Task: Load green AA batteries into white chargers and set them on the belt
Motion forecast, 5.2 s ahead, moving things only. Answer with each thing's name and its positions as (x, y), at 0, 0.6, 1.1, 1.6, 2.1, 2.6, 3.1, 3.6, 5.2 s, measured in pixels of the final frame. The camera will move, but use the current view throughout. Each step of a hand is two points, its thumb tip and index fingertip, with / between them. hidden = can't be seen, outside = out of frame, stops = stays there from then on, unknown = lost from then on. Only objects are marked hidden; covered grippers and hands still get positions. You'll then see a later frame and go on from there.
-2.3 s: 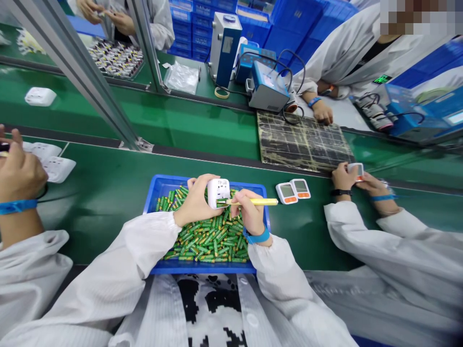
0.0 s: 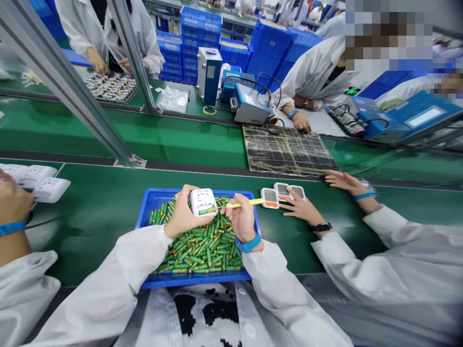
white device with orange buttons: (203, 201) (144, 170) (135, 175) (127, 179) (127, 179) (127, 179) (127, 179) (127, 179) hidden
white device with orange buttons: (270, 199) (270, 199) (270, 199) (253, 186) (207, 194) (208, 188) (206, 200) (204, 203) (201, 206)
yellow pry tool: (247, 202) (264, 191) (255, 188) (258, 179) (218, 196) (228, 188) (241, 202) (226, 214) (230, 197)
left hand: (213, 215)/(201, 193) (157, 178)/(136, 161) (149, 177)/(139, 162) (200, 199)/(207, 193) (213, 203)/(202, 181) (214, 204)/(201, 182) (210, 212)/(207, 191) (209, 214)/(206, 196) (205, 213)/(202, 193)
right hand: (235, 195)/(232, 207) (252, 190)/(252, 190) (251, 207)/(246, 194) (251, 194)/(253, 183) (202, 196)/(215, 193) (215, 202)/(229, 185) (223, 192)/(220, 207) (205, 205)/(213, 222) (221, 186)/(220, 201)

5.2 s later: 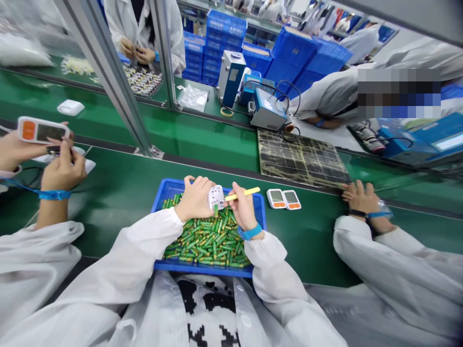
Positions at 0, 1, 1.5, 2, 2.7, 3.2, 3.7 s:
white device with orange buttons: (216, 198) (126, 167) hidden hidden (129, 164) stops
white device with orange buttons: (276, 199) (276, 190) (249, 188) (219, 185) (219, 194) (213, 198) (208, 188)
yellow pry tool: (243, 194) (281, 186) (266, 184) (246, 181) (255, 199) (245, 208) (257, 198)
left hand: (215, 207)/(214, 188) (168, 172)/(167, 155) unknown
right hand: (236, 182)/(233, 196) (267, 187)/(280, 184) unknown

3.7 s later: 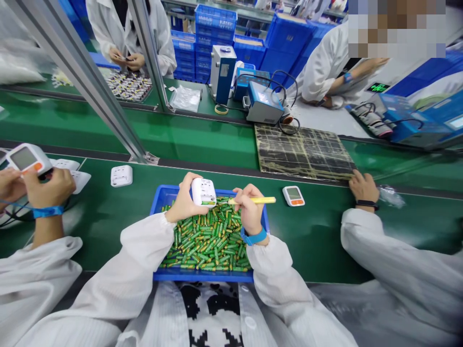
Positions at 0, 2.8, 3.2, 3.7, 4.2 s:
white device with orange buttons: (204, 193) (145, 177) stops
white device with orange buttons: (293, 196) (216, 193) (213, 195) (207, 197) (206, 198)
yellow pry tool: (255, 200) (234, 181) (253, 185) (241, 198) (236, 200)
right hand: (236, 196)/(243, 202) (224, 170)/(225, 182) (246, 172)/(235, 175) (218, 198)/(227, 200) (214, 200)/(223, 202)

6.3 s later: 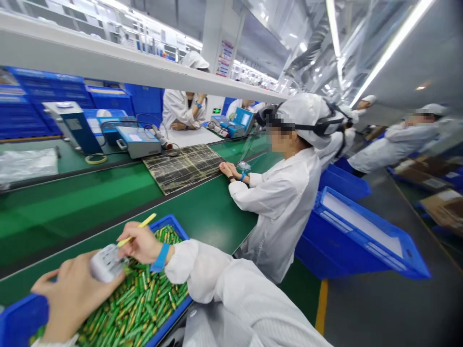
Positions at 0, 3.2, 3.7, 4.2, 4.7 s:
white device with orange buttons: (109, 262) outside stops
yellow pry tool: (139, 228) (218, 275) (222, 274) (221, 278) (223, 281)
blue tray of green batteries: (119, 299) (129, 325) (137, 297) (137, 300) (145, 286)
left hand: (122, 263)/(112, 252) outside outside outside outside
right hand: (122, 229)/(135, 232) (212, 263)/(208, 265) (215, 265)/(213, 263) (216, 267)/(214, 263) (216, 271)/(216, 261)

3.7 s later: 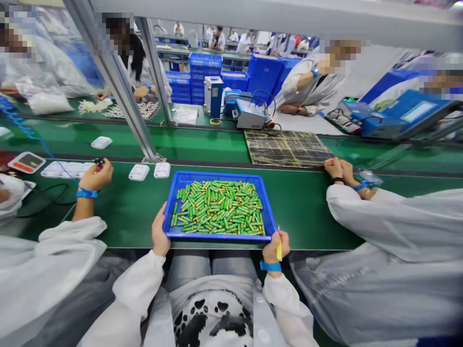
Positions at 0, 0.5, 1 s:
left hand: (163, 215)/(167, 205) (165, 227)/(161, 217) (194, 251)/(197, 249)

